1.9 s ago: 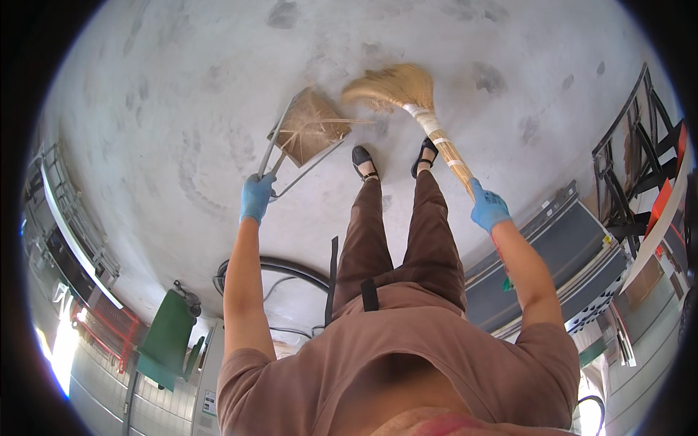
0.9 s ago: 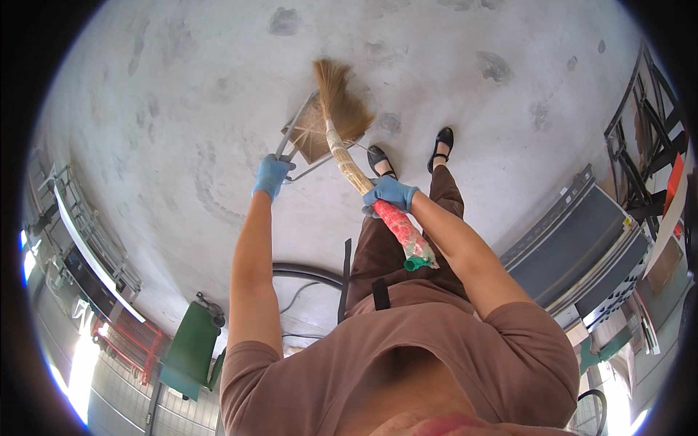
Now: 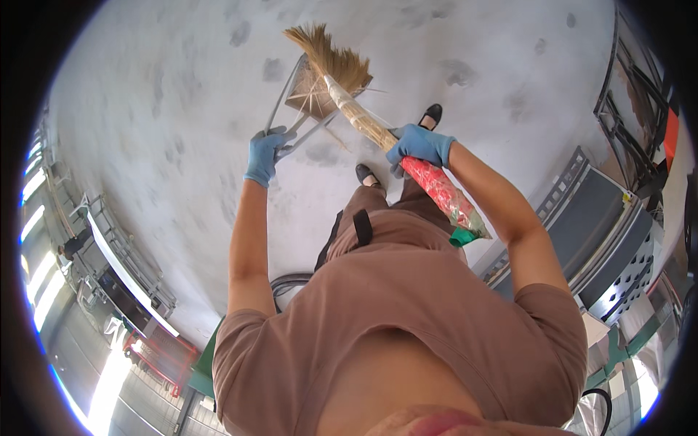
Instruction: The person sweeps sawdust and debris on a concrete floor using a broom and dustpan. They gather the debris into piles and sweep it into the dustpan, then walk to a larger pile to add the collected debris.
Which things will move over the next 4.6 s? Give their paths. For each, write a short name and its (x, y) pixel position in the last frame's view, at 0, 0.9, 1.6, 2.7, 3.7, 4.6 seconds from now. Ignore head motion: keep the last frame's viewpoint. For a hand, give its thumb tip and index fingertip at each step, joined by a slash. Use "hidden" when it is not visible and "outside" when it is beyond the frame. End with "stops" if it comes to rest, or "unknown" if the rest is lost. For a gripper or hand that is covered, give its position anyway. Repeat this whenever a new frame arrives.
long-handled metal dustpan: (312, 96) outside hidden hidden hidden hidden
clump of sawdust and wood splinters: (313, 97) outside hidden hidden hidden hidden
left hand: (280, 138)/(283, 131) outside unknown
right hand: (391, 162)/(382, 153) outside unknown

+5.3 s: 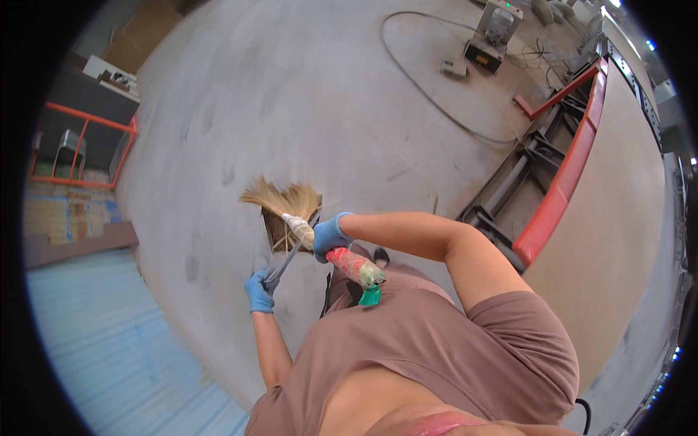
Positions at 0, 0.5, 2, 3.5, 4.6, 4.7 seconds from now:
straw broom with red-wrapped handle: (304, 232) (238, 62) outside outside outside outside
long-handled metal dustpan: (284, 232) (238, 90) outside outside outside outside
clump of sawdust and wood splinters: (285, 234) (249, 120) outside outside outside outside
left hand: (267, 272)/(269, 265) (215, 103)/(219, 107) outside outside outside outside
right hand: (332, 261)/(331, 257) (242, 71)/(244, 73) outside outside outside outside

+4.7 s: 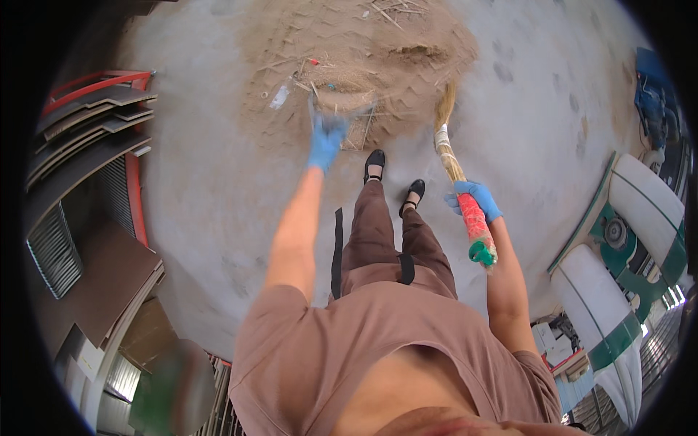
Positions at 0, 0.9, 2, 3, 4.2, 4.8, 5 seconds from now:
straw broom with red-wrapped handle: (449, 161) (460, 163) (501, 273) (424, 365) (435, 390) (445, 399) (448, 401)
long-handled metal dustpan: (341, 107) (325, 102) (415, 216) (529, 320) (485, 383) (481, 388) (481, 391)
clump of sawdust and wood splinters: (341, 96) (363, 68) (363, 68) hidden hidden hidden hidden
left hand: (341, 120)/(335, 112) (331, 6)/(313, 15) (476, 127)/(451, 115) (558, 319)/(555, 315) (497, 383)/(497, 382) (490, 389)/(490, 388) (489, 391)/(489, 390)
right hand: (458, 185)/(453, 185) (465, 200)/(461, 190) (486, 296)/(482, 290) (425, 363)/(424, 359) (433, 391)/(432, 389) (442, 400)/(442, 399) (445, 402)/(444, 401)

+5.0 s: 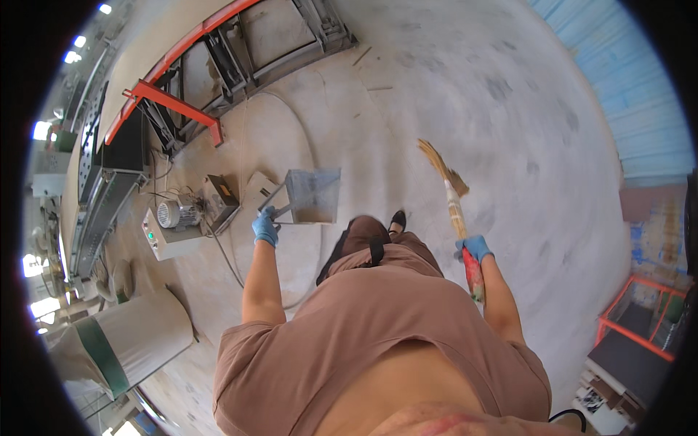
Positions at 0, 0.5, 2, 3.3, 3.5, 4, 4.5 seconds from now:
straw broom with red-wrapped handle: (456, 211) (433, 57) (393, 39) (394, 42) (391, 58) (410, 24) outside
long-handled metal dustpan: (312, 195) (333, 115) (374, 70) (369, 90) (367, 93) (363, 75) (393, 3)
left hand: (270, 206)/(271, 207) (300, 121)/(300, 125) (379, 82)/(374, 91) (359, 106)/(358, 111) (353, 111)/(351, 114) (357, 91)/(352, 93) (376, 5)/(373, 5)
right hand: (458, 244)/(457, 245) (446, 73)/(446, 77) (416, 44)/(417, 45) (412, 51)/(412, 51) (422, 58)/(419, 60) (459, 23)/(448, 23) outside

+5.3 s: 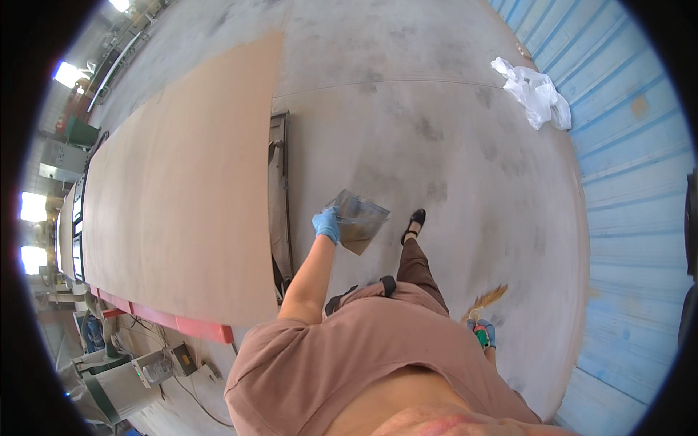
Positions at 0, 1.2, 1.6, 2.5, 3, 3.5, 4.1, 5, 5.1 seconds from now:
straw broom with red-wrapped handle: (477, 313) (422, 33) outside outside outside (203, 14) (164, 35) (139, 58) (138, 60)
long-handled metal dustpan: (358, 221) (319, 45) (303, 22) (249, 28) (217, 38) (176, 56) (149, 72) (122, 89) (121, 90)
left hand: (335, 208)/(332, 209) (306, 54)/(306, 58) (289, 32)/(290, 34) (242, 35)/(243, 34) (206, 45)/(206, 46) (169, 62)/(170, 63) (140, 81)/(140, 81) (115, 95)/(116, 96) (114, 97)/(115, 98)
right hand: (482, 319)/(478, 316) (428, 42)/(429, 47) outside/(381, 3) outside outside (205, 13)/(208, 15) (168, 33)/(169, 34) (140, 59)/(142, 59) (138, 61)/(139, 62)

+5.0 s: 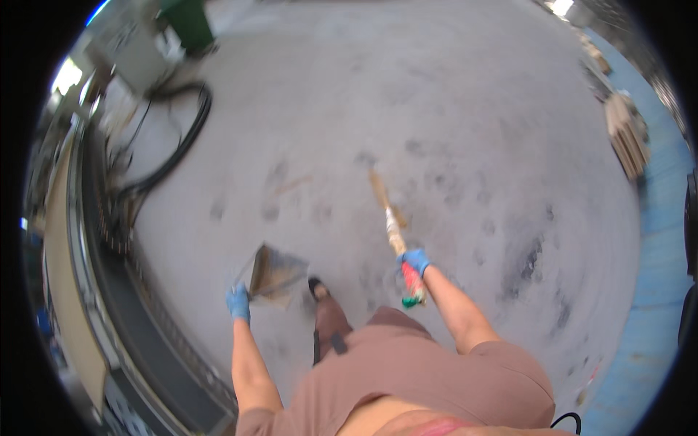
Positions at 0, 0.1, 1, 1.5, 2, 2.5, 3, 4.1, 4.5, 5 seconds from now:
straw broom with red-wrapped handle: (394, 232) (386, 226) (328, 168) (245, 189) (258, 180) (373, 263) (421, 384) (516, 388) (519, 399) outside
long-handled metal dustpan: (276, 276) (269, 268) (249, 196) (238, 195) (241, 198) (276, 193) (386, 263) (510, 342) (514, 360) (524, 382)
left hand: (242, 286)/(244, 290) (237, 270)/(238, 275) (227, 194)/(223, 201) (221, 198)/(217, 203) (224, 201)/(223, 203) (265, 185)/(261, 185) (375, 227)/(371, 228) (521, 313)/(518, 312) (531, 340)/(528, 340) (532, 380)/(529, 378)
right hand: (398, 260)/(399, 262) (387, 253)/(387, 255) (318, 186)/(317, 189) (253, 205)/(254, 211) (273, 210)/(271, 218) (338, 317)/(338, 319) (375, 406)/(373, 403) (500, 404)/(495, 404) (507, 419)/(504, 419) outside

